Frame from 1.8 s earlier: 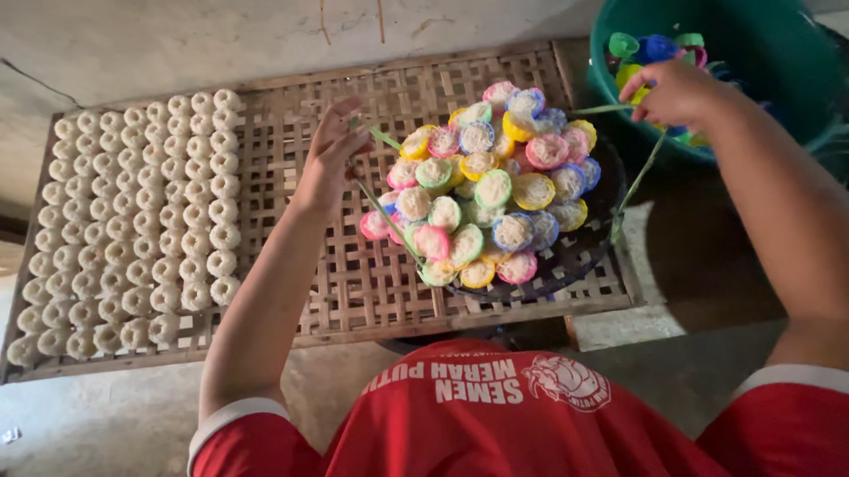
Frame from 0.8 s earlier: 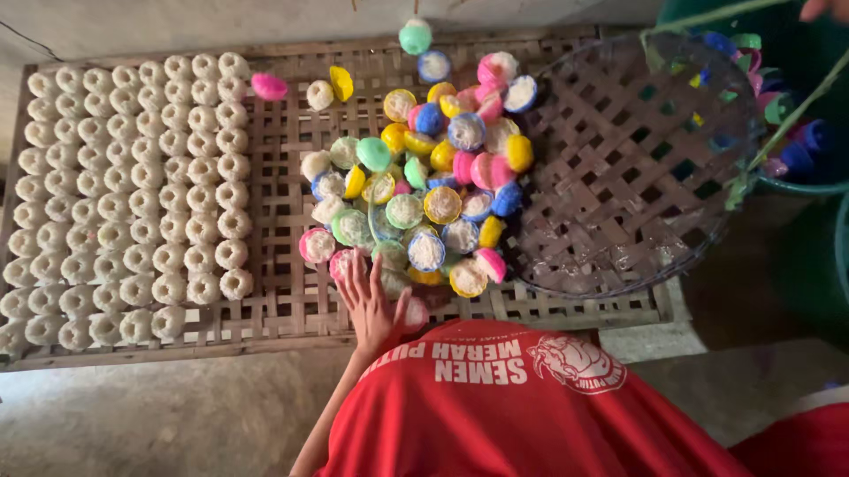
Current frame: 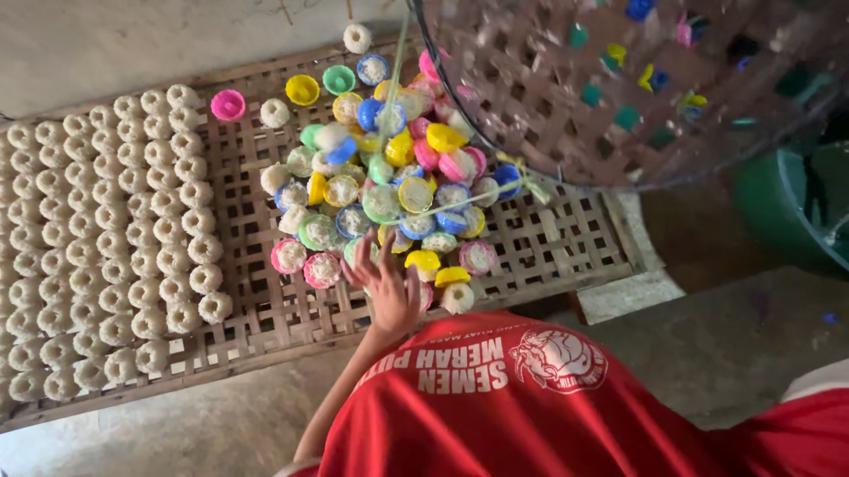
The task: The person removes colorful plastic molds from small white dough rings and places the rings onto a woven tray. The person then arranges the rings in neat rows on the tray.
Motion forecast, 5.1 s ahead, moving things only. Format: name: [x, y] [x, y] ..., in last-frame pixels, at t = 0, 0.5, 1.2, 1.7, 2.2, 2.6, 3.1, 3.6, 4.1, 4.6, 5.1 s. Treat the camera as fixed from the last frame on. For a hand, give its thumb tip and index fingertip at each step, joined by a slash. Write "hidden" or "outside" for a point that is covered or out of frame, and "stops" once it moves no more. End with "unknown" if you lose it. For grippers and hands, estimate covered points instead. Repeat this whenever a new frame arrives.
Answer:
round dark woven basket with string handles: [624, 66] [573, 46] outside outside [831, 7] [828, 13] [824, 22] [819, 32] stops
pink plastic mold: hidden hidden hidden hidden hidden hidden [452, 138] [462, 158] [611, 130] [702, 96] hidden
blue plastic mold: [507, 180] [507, 180] [507, 180] [507, 180] [507, 180] [507, 180] [507, 180] [452, 189] [599, 108] hidden hidden
yellow plastic mold: hidden hidden hidden hidden hidden hidden [405, 244] [366, 192] [448, 106] [602, 65] hidden
left hand: [415, 266]/[391, 235] [449, 109]/[448, 104] [693, 77]/[688, 62] [631, 151]/[618, 126] [408, 311]/[388, 300] [386, 261]/[356, 238] [413, 251]/[405, 222] [387, 213]/[370, 172] [452, 120]/[451, 82] [600, 90]/[593, 23] [341, 149]/[329, 118]
right hand: [691, 38]/[723, 7] [761, 67]/[816, 41] outside outside [769, 29]/[766, 28] [469, 186]/[477, 169] [444, 150]/[457, 130] [452, 184]/[442, 154] [574, 143]/[600, 101] [675, 96]/[714, 65] [359, 113]/[335, 90]

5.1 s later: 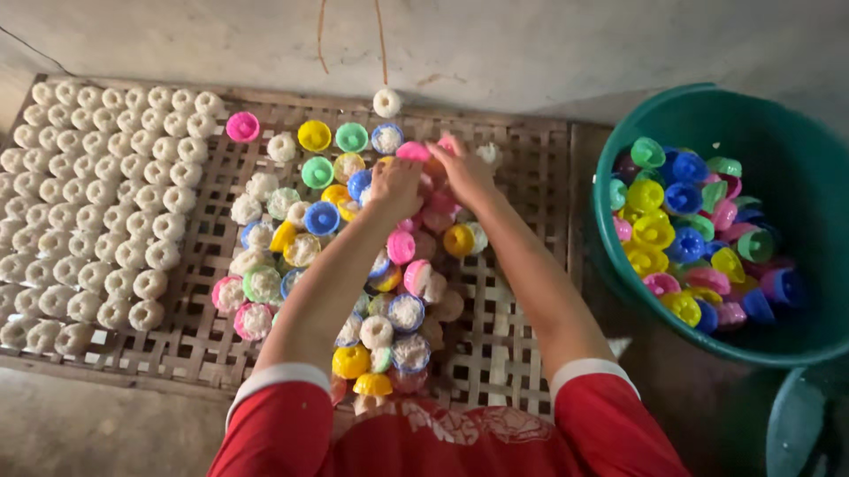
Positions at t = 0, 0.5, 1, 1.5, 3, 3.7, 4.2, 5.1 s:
pink plastic mold: [413, 154] [413, 154] [421, 157] [665, 170] hidden hidden hidden hidden
pink plastic mold: hidden [449, 151] [491, 195] [733, 221] hidden hidden hidden hidden
yellow plastic mold: hidden hidden hidden hidden [494, 194] [752, 197] hidden hidden
pink plastic mold: hidden hidden hidden hidden [558, 212] [731, 228] hidden hidden
pink plastic mold: hidden hidden hidden hidden hidden [485, 212] [526, 211] [488, 275]
left hand: [421, 193]/[421, 163] [418, 215]/[425, 185] [424, 165]/[421, 136] [671, 200]/[657, 151] [484, 202]/[486, 185] [509, 175]/[508, 155] [400, 225]/[400, 192] [436, 227]/[440, 228]
right hand: [450, 170]/[438, 144] [449, 152]/[448, 131] [497, 193]/[494, 169] [751, 245]/[785, 218] [568, 213]/[566, 199] [504, 225]/[509, 209] [527, 206]/[533, 194] [488, 282]/[503, 262]

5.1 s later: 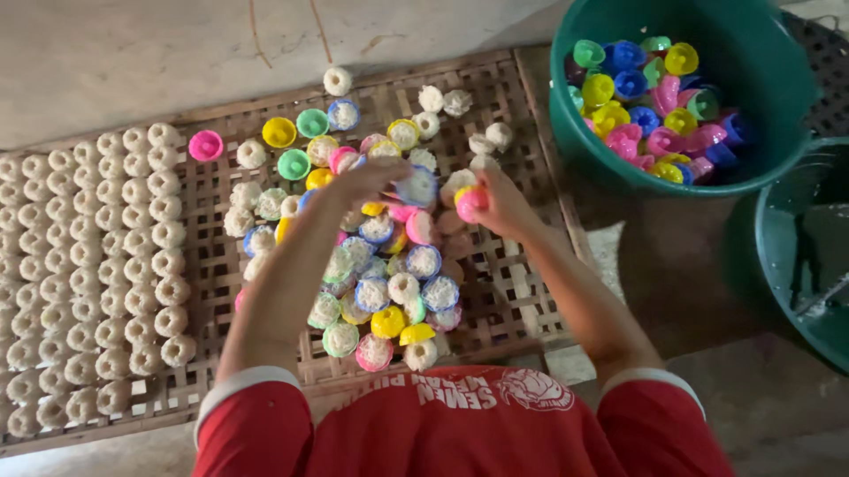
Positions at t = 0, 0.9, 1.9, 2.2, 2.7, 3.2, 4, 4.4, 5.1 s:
pink plastic mold: [206, 146] [206, 146] [206, 146] [206, 146] [206, 146] [206, 146] [206, 146] [206, 146] [227, 178]
yellow plastic mold: [279, 133] [279, 133] [279, 133] [279, 133] [279, 133] [279, 133] [279, 133] [279, 133] [291, 157]
green plastic mold: [313, 123] [313, 123] [313, 123] [313, 123] [313, 123] [313, 123] [313, 123] [313, 123] [301, 175]
pink plastic mold: hidden hidden [460, 219] [573, 254] hidden hidden hidden hidden hidden
yellow plastic mold: hidden hidden [490, 275] [555, 259] [676, 121] hidden hidden hidden hidden
pink plastic mold: hidden [427, 212] [427, 212] [427, 212] [427, 212] [422, 216] [660, 145] hidden hidden
left hand: [409, 173]/[413, 174] [597, 197]/[601, 160] [476, 278]/[484, 253] [553, 266]/[551, 238] [433, 235]/[431, 204] [372, 217]/[382, 204] [439, 224]/[429, 192] [355, 255]/[345, 225] [230, 176]/[220, 161]
right hand: [473, 211]/[482, 187] [666, 155]/[675, 130] [468, 227]/[459, 209] [594, 238]/[564, 223] [614, 129]/[598, 120] [423, 215]/[425, 196] [664, 118]/[683, 108] [353, 192]/[341, 146] [302, 181]/[292, 149]

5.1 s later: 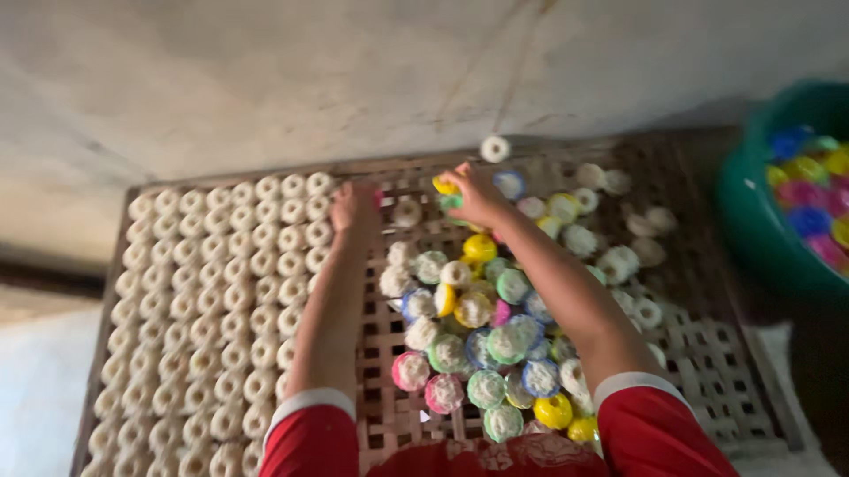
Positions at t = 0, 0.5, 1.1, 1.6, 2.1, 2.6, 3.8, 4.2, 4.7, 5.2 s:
pink plastic mold: [375, 199] [602, 176] hidden hidden hidden hidden hidden hidden hidden hidden
yellow plastic mold: [446, 186] outside hidden hidden hidden hidden hidden hidden hidden hidden
green plastic mold: [452, 203] [828, 205] hidden hidden hidden hidden hidden hidden hidden hidden
green plastic mold: [450, 207] [827, 215] hidden hidden hidden hidden hidden hidden hidden hidden
green plastic mold: hidden hidden hidden hidden [534, 318] [673, 324] outside stops
pink plastic mold: hidden hidden [499, 239] [499, 239] [499, 239] [499, 239] [424, 239] [502, 231] [738, 255] hidden
yellow plastic mold: hidden hidden [553, 220] [553, 220] [553, 220] [553, 220] hidden [547, 221] [712, 221] hidden
left hand: [380, 198]/[373, 183] [599, 169]/[604, 168] [802, 273]/[794, 245] [505, 315]/[498, 296] [528, 317]/[514, 293] [572, 308]/[570, 285] [421, 241]/[416, 224] [497, 231]/[497, 213] [718, 245]/[716, 198] [487, 257]/[481, 242]
right hand: [452, 209]/[448, 178] outside outside/[844, 269] [512, 282]/[506, 267] [644, 281]/[649, 267] [637, 309]/[643, 285] [538, 249]/[523, 229] [559, 227]/[554, 207] [775, 232]/[745, 209] [585, 249]/[588, 221]

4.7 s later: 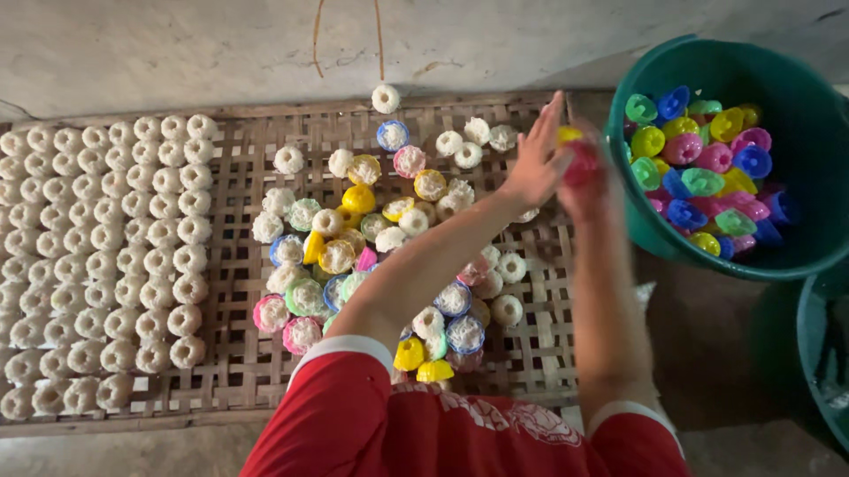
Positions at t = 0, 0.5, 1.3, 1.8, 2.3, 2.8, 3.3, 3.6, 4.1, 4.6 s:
blue plastic mold: [391, 135] [391, 135] [391, 135] [378, 147] [363, 159] [467, 156] [742, 136] hidden hidden hidden
pink plastic mold: [410, 162] [410, 162] [443, 147] hidden hidden hidden hidden hidden hidden hidden
yellow plastic mold: [430, 184] [430, 184] [430, 184] [430, 184] [412, 189] [484, 153] hidden hidden hidden hidden
yellow plastic mold: [358, 199] [358, 199] [358, 199] [358, 199] [358, 199] [358, 199] [367, 189] [366, 189] [495, 186] hidden
pink plastic mold: [451, 272] [451, 272] [451, 272] [451, 272] [451, 272] [451, 272] [451, 272] [444, 256] [560, 225] [713, 171]
left hand: [559, 149]/[556, 102] [376, 180]/[370, 165] [426, 156]/[432, 133] [402, 150]/[413, 134] [366, 162]/[359, 141] [455, 147]/[461, 115] [353, 192]/[356, 177] [372, 205]/[355, 175] [500, 204]/[486, 158] [595, 144]/[594, 96]
right hand: [603, 133]/[585, 116] [455, 164]/[459, 137] [456, 143]/[436, 136] [680, 144]/[711, 140] [426, 195]/[416, 174] [507, 145]/[478, 130] [635, 171]/[670, 146] [459, 266]/[443, 245] [539, 226]/[540, 211] [688, 178]/[719, 149]

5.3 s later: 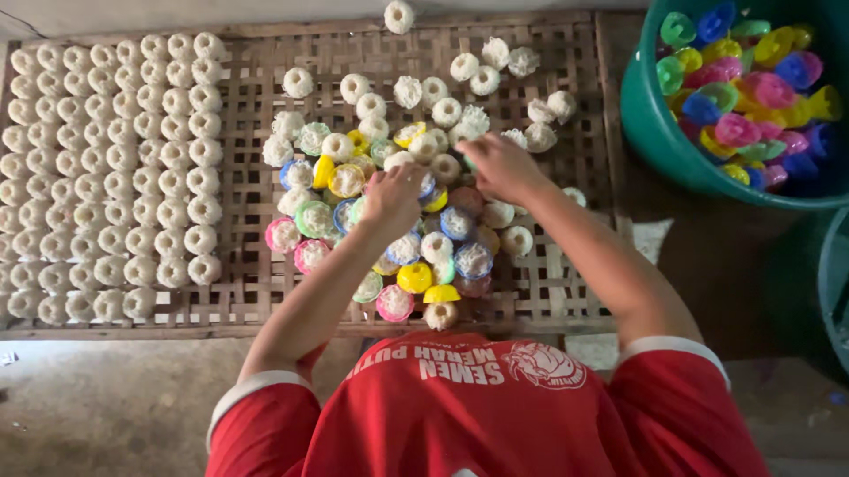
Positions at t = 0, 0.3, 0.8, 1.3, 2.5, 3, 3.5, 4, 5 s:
green plastic mold: hidden [542, 183] [578, 169] [828, 107] hidden hidden hidden hidden hidden
blue plastic mold: [426, 187] [424, 172] [541, 161] hidden hidden hidden hidden hidden hidden
pink plastic mold: hidden hidden hidden hidden [465, 287] [507, 284] [551, 280] [523, 278] hidden
left hand: [413, 200]/[423, 171] [417, 190]/[418, 160] [534, 166]/[550, 137] [457, 218]/[480, 198] [653, 179]/[671, 152] [436, 247]/[465, 240] [469, 264]/[485, 242] [516, 266]/[535, 216] [437, 201]/[443, 178]
right hand: [482, 172]/[461, 148] [536, 183]/[549, 147] [586, 168]/[570, 149] [703, 133]/[689, 96] [790, 191]/[738, 161] [460, 317]/[442, 299] [558, 289]/[562, 255] [536, 263]/[517, 244] [469, 190]/[477, 163]

